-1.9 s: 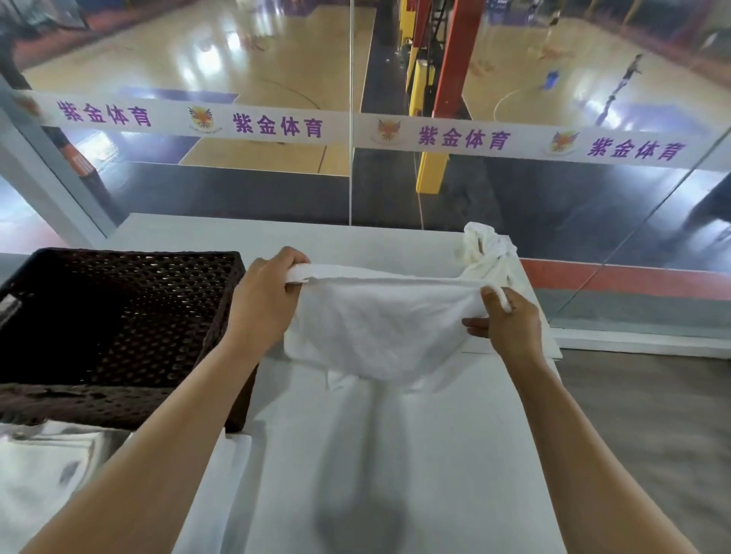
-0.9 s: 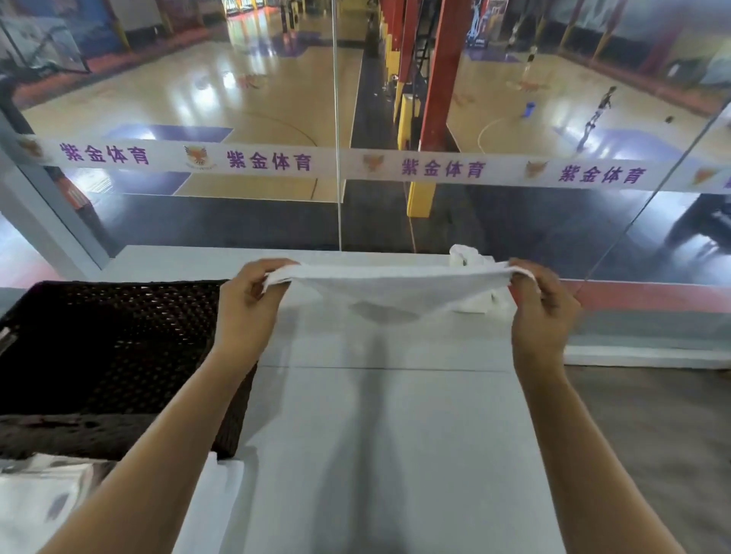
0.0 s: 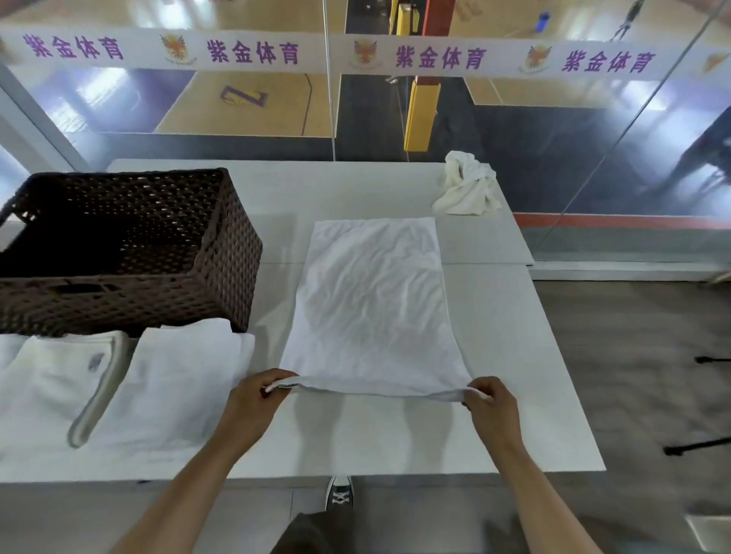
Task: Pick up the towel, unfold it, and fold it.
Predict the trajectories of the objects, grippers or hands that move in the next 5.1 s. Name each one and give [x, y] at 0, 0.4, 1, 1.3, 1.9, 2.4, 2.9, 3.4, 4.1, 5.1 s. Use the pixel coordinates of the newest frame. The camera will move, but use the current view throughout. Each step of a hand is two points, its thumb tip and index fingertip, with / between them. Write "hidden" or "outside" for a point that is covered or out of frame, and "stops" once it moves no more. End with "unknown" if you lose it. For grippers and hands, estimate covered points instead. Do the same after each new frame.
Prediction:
white towel: [375, 311] [386, 382] [381, 357] [369, 317] [372, 318] [372, 322] [385, 340] [394, 355] [391, 395] [387, 359]
left hand: [288, 389]/[302, 383] [292, 480]/[295, 488] [278, 346]/[278, 355] [282, 281]/[284, 285] [308, 272]/[302, 260] [308, 365]/[296, 341] [348, 412]/[339, 420] [351, 418]/[351, 420] [296, 434]/[287, 422] [329, 317]/[320, 333]
right hand: [470, 403]/[466, 399] [497, 490]/[492, 500] [488, 336]/[481, 336] [461, 270]/[462, 273] [442, 263]/[444, 258] [428, 366]/[427, 346] [410, 421]/[402, 386] [411, 474]/[407, 467] [455, 482]/[450, 477] [457, 325]/[456, 336]

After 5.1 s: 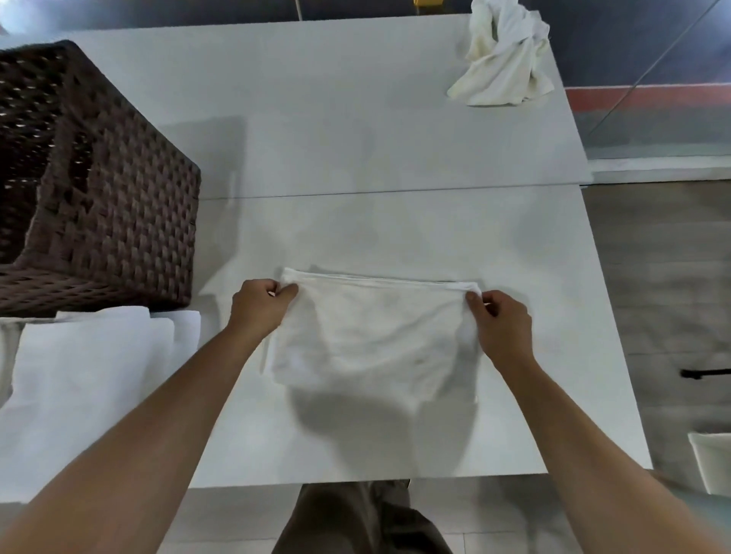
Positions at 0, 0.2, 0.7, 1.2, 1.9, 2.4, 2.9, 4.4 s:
white towel: [375, 340] [376, 331] [368, 337] [376, 344] [384, 420] [374, 428] [367, 372] [281, 441]
left hand: [294, 284]/[284, 306] [295, 285]/[285, 287] [357, 402]/[358, 368] [341, 380]/[336, 341] [334, 461]/[356, 449] [326, 452]/[324, 446] [315, 339]/[302, 368] [257, 428]/[247, 409]
right hand: [475, 291]/[472, 305] [470, 291]/[475, 293] [451, 319]/[446, 296] [438, 387]/[458, 366] [461, 444]/[451, 432] [452, 438]/[448, 429] [427, 330]/[427, 338] [348, 363]/[355, 346]

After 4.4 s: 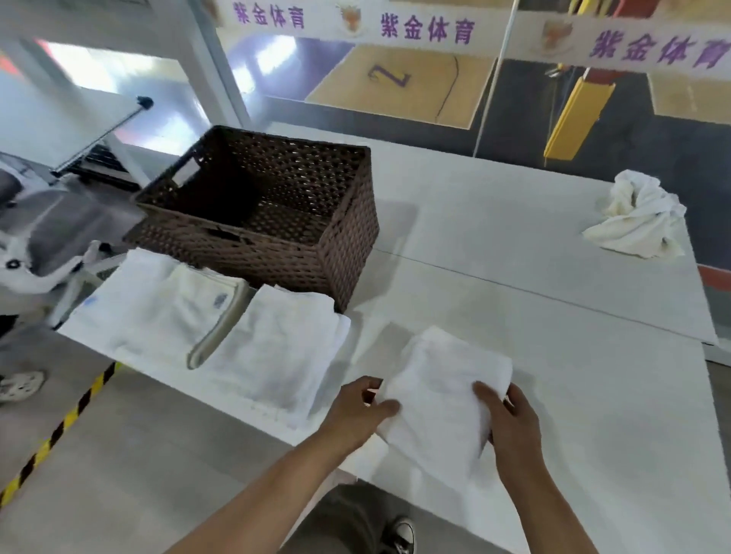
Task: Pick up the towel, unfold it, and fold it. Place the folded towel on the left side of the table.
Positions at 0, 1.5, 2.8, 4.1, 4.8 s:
white towel: [443, 402] [48, 257] [34, 269] hidden hidden
left hand: [402, 402]/[394, 389] [46, 270]/[46, 267] [113, 280]/[127, 258] [433, 334]/[447, 313] [489, 305]/[498, 283]
right hand: [476, 388]/[482, 379] [118, 246]/[133, 237] [162, 270]/[177, 242] [515, 363]/[540, 336] [585, 273]/[597, 254]

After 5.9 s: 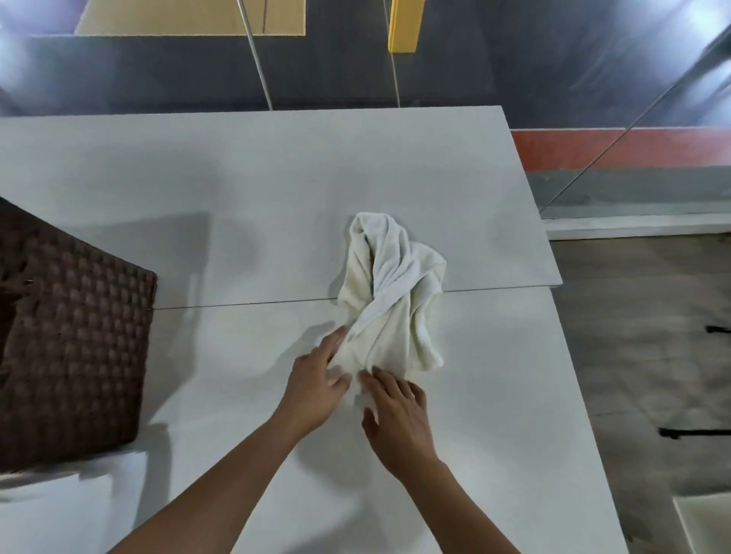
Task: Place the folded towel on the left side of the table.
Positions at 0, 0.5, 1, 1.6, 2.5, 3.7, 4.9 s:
cream towel: [388, 297] [376, 301] [358, 304] [381, 140] [335, 319] [347, 496] [353, 412]
left hand: [349, 377]/[346, 331] [313, 346]/[337, 354] [38, 183]/[36, 141] outside [112, 480]/[128, 478] outside [251, 420]/[234, 397]
right hand: [367, 416]/[362, 375] [408, 369]/[407, 347] [487, 339]/[480, 357] outside [496, 478]/[489, 486] outside [419, 429]/[418, 409]

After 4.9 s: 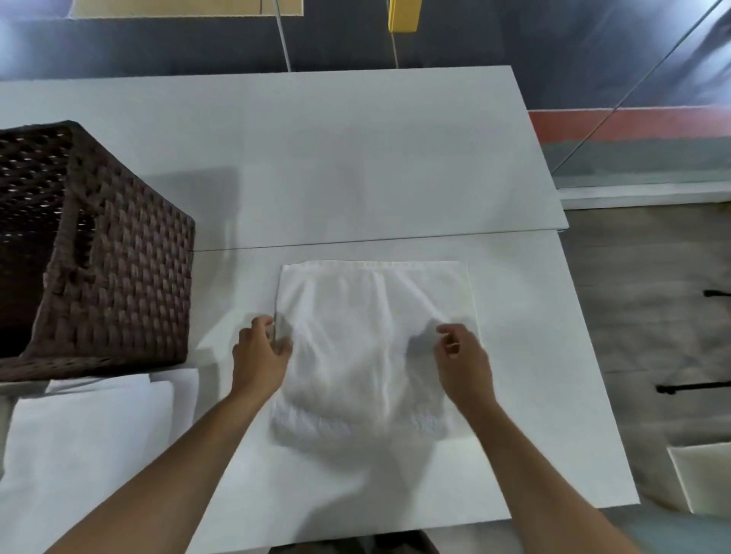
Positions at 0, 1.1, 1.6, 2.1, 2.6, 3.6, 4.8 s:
cream towel: [375, 348] [391, 382] [405, 378] [410, 409] [402, 429] [392, 354] [409, 398]
left hand: [290, 343]/[273, 325] [368, 467]/[358, 437] [339, 450]/[317, 449] [318, 486]/[303, 458] [313, 508]/[314, 480] [310, 310]/[310, 300] [372, 478]/[375, 430]
right hand: [441, 345]/[439, 330] [450, 461]/[449, 423] [488, 465]/[493, 468] [505, 487]/[503, 474] [514, 467]/[509, 458] [480, 313]/[478, 317] [450, 464]/[472, 430]

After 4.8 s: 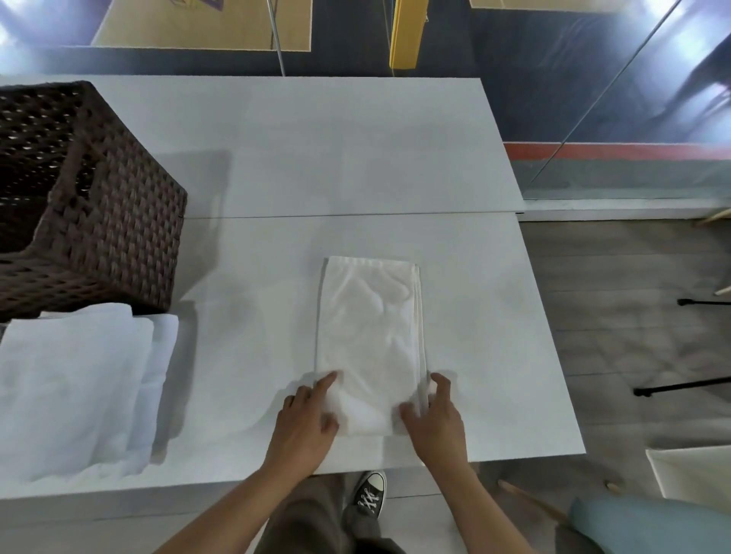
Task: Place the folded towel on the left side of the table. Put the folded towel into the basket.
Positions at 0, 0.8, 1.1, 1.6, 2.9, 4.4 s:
cream towel: [370, 345] [386, 407] [383, 388] [374, 371] [304, 440] outside
left hand: [331, 414]/[336, 371] [331, 459]/[334, 448] [326, 393]/[322, 405] [333, 347]/[324, 356] [255, 465]/[250, 441] outside
right hand: [405, 405]/[427, 377] [437, 459]/[430, 437] [432, 400]/[434, 409] [419, 351]/[424, 369] [340, 390]/[352, 362] outside

